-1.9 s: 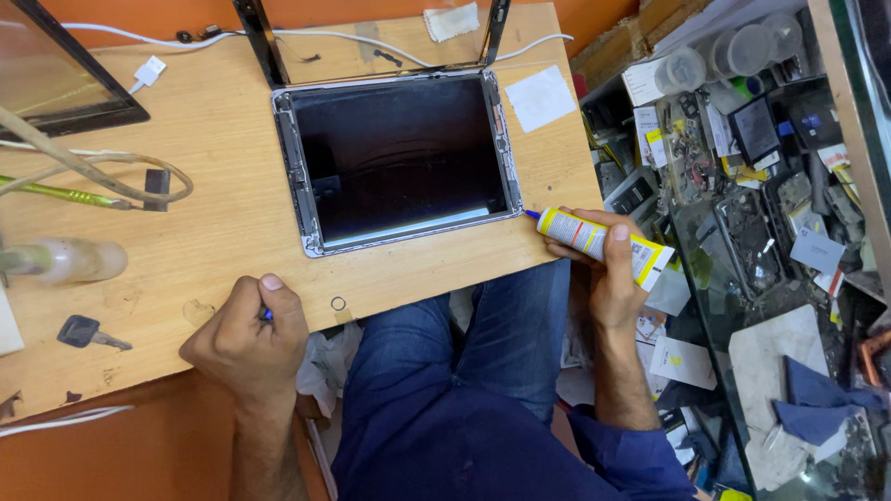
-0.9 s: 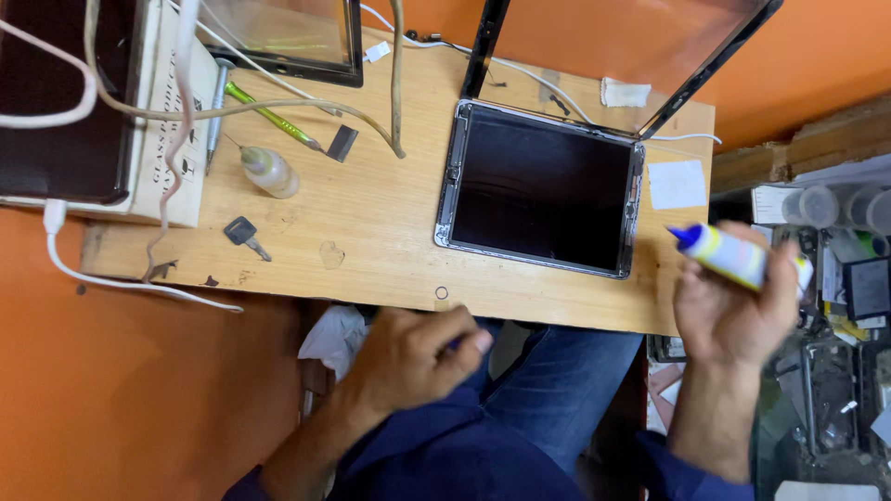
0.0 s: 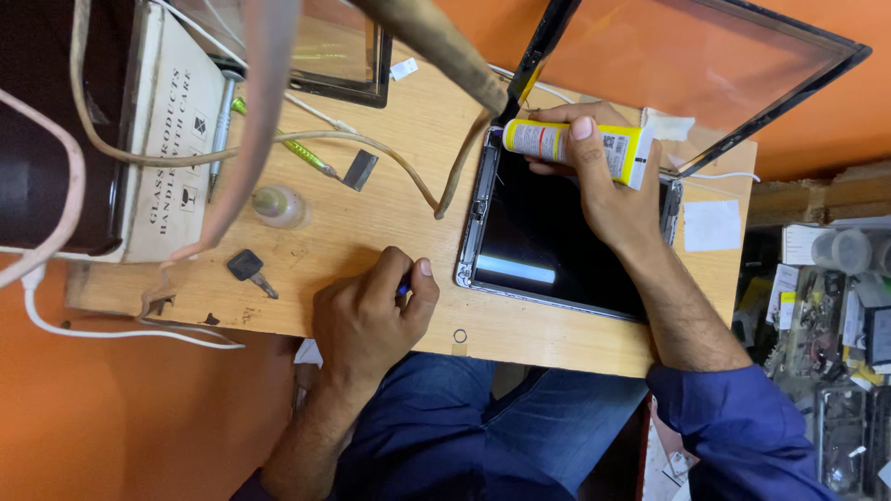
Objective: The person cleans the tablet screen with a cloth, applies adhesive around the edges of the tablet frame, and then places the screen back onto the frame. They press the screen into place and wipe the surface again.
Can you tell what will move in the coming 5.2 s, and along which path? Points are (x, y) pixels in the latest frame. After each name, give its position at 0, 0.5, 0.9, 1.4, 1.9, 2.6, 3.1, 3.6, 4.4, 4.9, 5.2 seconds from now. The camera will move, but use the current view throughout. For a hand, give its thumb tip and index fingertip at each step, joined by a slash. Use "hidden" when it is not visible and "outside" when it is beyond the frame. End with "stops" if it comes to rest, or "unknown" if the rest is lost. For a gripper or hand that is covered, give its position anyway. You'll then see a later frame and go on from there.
yellow and white glue tube: (574, 146) (575, 148) (579, 149) (588, 149) (607, 155) (631, 166) (651, 173) (676, 185) (696, 195) (730, 212) (713, 210)
right hand: (582, 117)/(546, 118) (583, 119)/(550, 119) (589, 120)/(556, 121) (598, 121)/(567, 120) (619, 126)/(585, 126) (646, 136)/(609, 137) (670, 143)/(629, 143) (699, 157)/(657, 153) (724, 169)/(681, 163) (764, 193)/(710, 183) (746, 190)/(698, 180)

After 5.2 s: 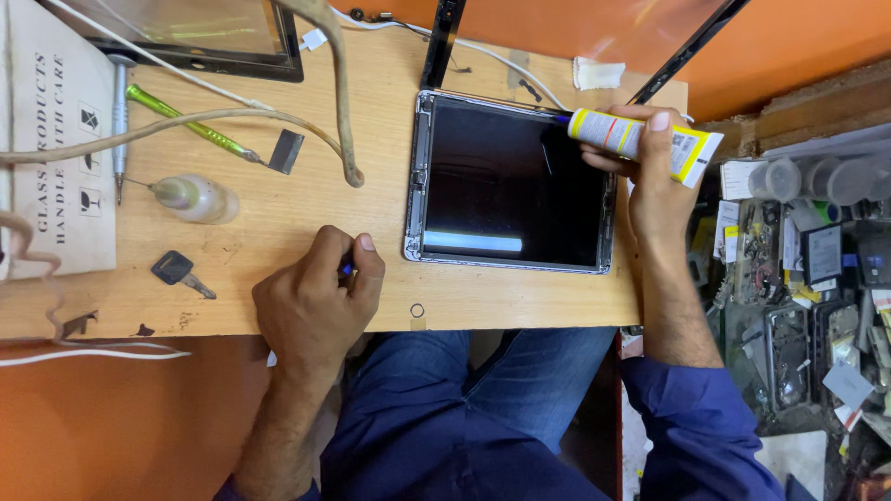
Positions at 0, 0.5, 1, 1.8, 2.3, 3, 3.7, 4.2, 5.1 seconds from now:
yellow and white glue tube: (640, 142) (644, 142) (671, 152) (681, 156) (689, 158) (703, 161) (737, 318) (661, 439) (676, 433)
small blue glue cap: (347, 269) (347, 270) (348, 270) (349, 269) (348, 268) (351, 267) (340, 258) (609, 445) (606, 437)
left hand: (363, 237)/(350, 263) (365, 237)/(351, 265) (365, 238)/(352, 263) (366, 237)/(353, 261) (366, 237)/(352, 262) (366, 237)/(353, 262) (361, 244)/(343, 250) (614, 453)/(618, 431) (615, 455)/(612, 424)
right hand: (667, 116)/(624, 115) (670, 117)/(629, 115) (701, 127)/(653, 125) (712, 133)/(664, 131) (720, 135)/(671, 133) (736, 139)/(688, 138) (781, 339)/(742, 305) (684, 458)/(645, 418) (695, 452)/(649, 407)

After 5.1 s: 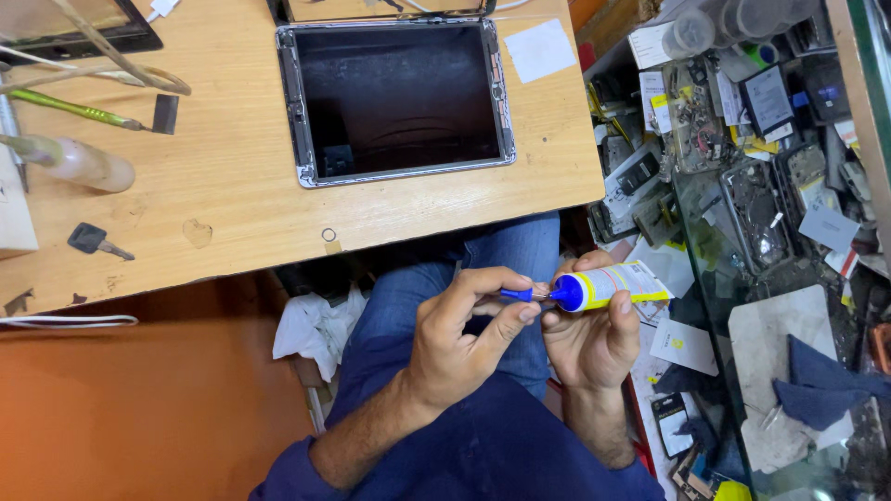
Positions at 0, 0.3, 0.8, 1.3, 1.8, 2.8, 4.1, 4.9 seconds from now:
yellow and white glue tube: (610, 285) (607, 284) (580, 282) (531, 289) (656, 304) hidden hidden hidden
small blue glue cap: (517, 294) (514, 291) (491, 295) (447, 314) (576, 290) hidden hidden hidden
left hand: (530, 309)/(518, 280) (529, 302)/(519, 275) (501, 308)/(488, 283) (459, 330)/(435, 304) (379, 329)/(366, 290) (206, 202)/(174, 185) (207, 239)/(166, 227) (194, 303)/(166, 282)
right hand: (629, 296)/(582, 270) (626, 294)/(582, 269) (556, 296)/(545, 260) (502, 307)/(497, 280) (616, 293)/(630, 288) (603, 89)/(650, 68) (591, 100)/(612, 84) (595, 89)/(610, 78)

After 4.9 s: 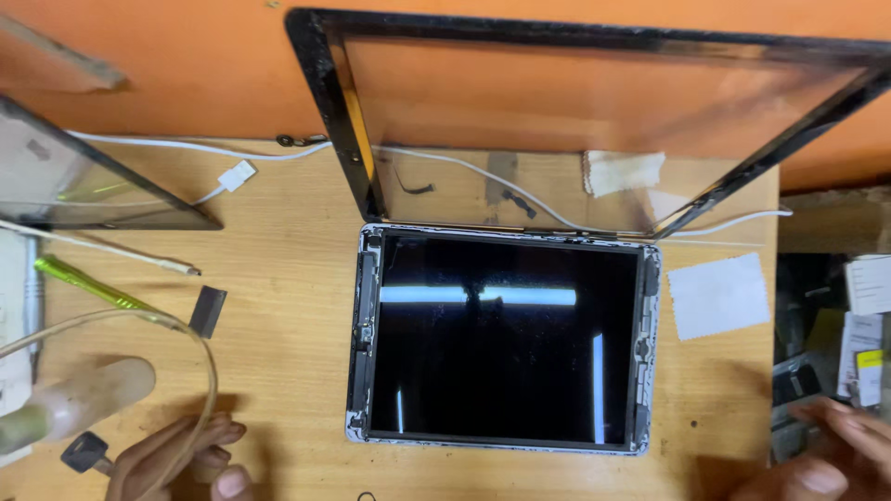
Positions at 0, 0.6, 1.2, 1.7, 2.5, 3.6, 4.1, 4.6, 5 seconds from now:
black-bordered tablet front glass: (557, 128) (557, 128) (557, 128) (557, 128) (557, 128) (591, 118) (575, 243) (546, 302) (539, 308)
left hand: (243, 455)/(226, 411) (297, 409)/(271, 386) (281, 389)/(261, 368) unknown
right hand: (830, 419)/(853, 388) (787, 404)/(811, 386) (736, 427)/(747, 387) (791, 414)/(780, 385) (797, 370)/(794, 348) (713, 209)/(712, 177) (705, 243)/(685, 213) (695, 268)/(652, 236) (704, 276)/(657, 236)

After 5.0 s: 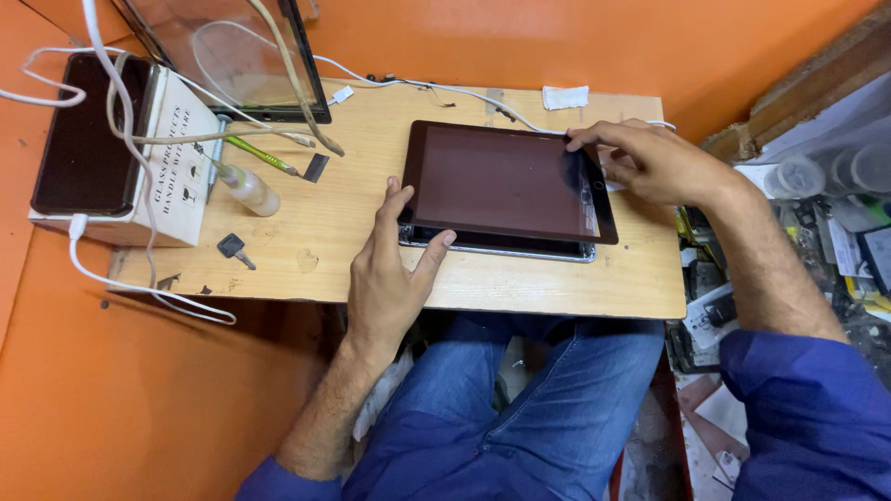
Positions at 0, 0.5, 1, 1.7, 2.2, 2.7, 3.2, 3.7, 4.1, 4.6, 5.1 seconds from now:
black-bordered tablet front glass: (504, 181) (500, 187) (494, 192) (489, 204) (487, 202) (487, 206) (491, 213) (490, 212) (490, 215) (517, 233) (525, 239)
left hand: (449, 240)/(403, 187) (440, 245)/(400, 198) (436, 265)/(396, 224) (429, 282)/(390, 243) (427, 270)/(394, 240) (429, 273)/(396, 242) (430, 266)/(397, 238) (429, 267)/(396, 240) (423, 264)/(383, 226) (418, 255)/(382, 208) (424, 264)/(391, 212)
right hand: (607, 169)/(573, 145) (604, 183)/(565, 147) (598, 189)/(559, 148) (599, 202)/(557, 161) (597, 201)/(555, 162) (596, 201)/(557, 168) (596, 205)/(562, 177) (593, 205)/(556, 173) (605, 209)/(567, 180) (651, 224)/(632, 213) (653, 224)/(635, 216)

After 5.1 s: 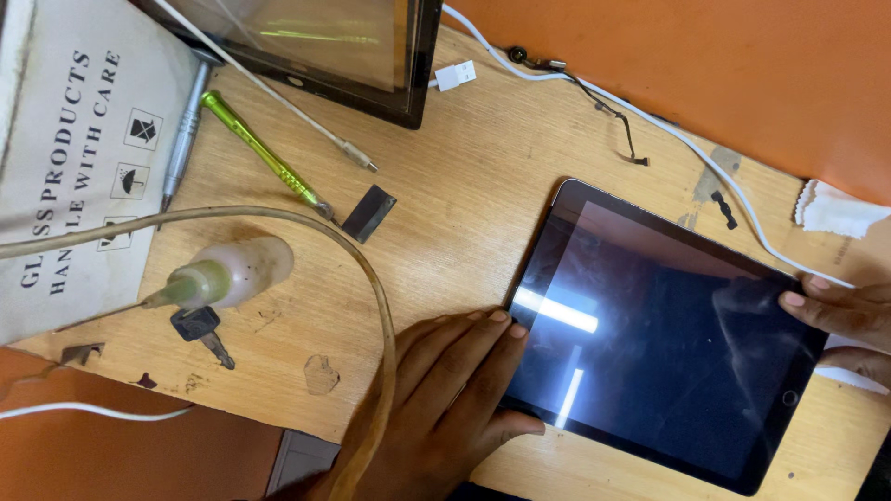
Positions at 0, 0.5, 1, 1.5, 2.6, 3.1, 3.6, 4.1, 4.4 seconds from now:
black-bordered tablet front glass: (663, 331) (660, 328) (657, 327) (674, 336) (705, 368) (681, 357) (745, 445) outside outside
tablet body with dark display: (663, 331) (663, 331) (663, 331) (663, 331) (696, 354) (675, 345) (738, 426) outside outside
left hand: (540, 440)/(519, 337) (538, 441)/(515, 333) (534, 438)/(520, 328) (549, 442)/(524, 336) (599, 430)/(537, 333) (587, 431)/(514, 312) (576, 452)/(518, 359) outside/(523, 452) outside
right hand: (823, 333)/(800, 303) (826, 331)/(802, 304) (828, 327)/(801, 296) (831, 343)/(808, 298) (821, 406)/(887, 320) (790, 378)/(856, 293) outside outside outside

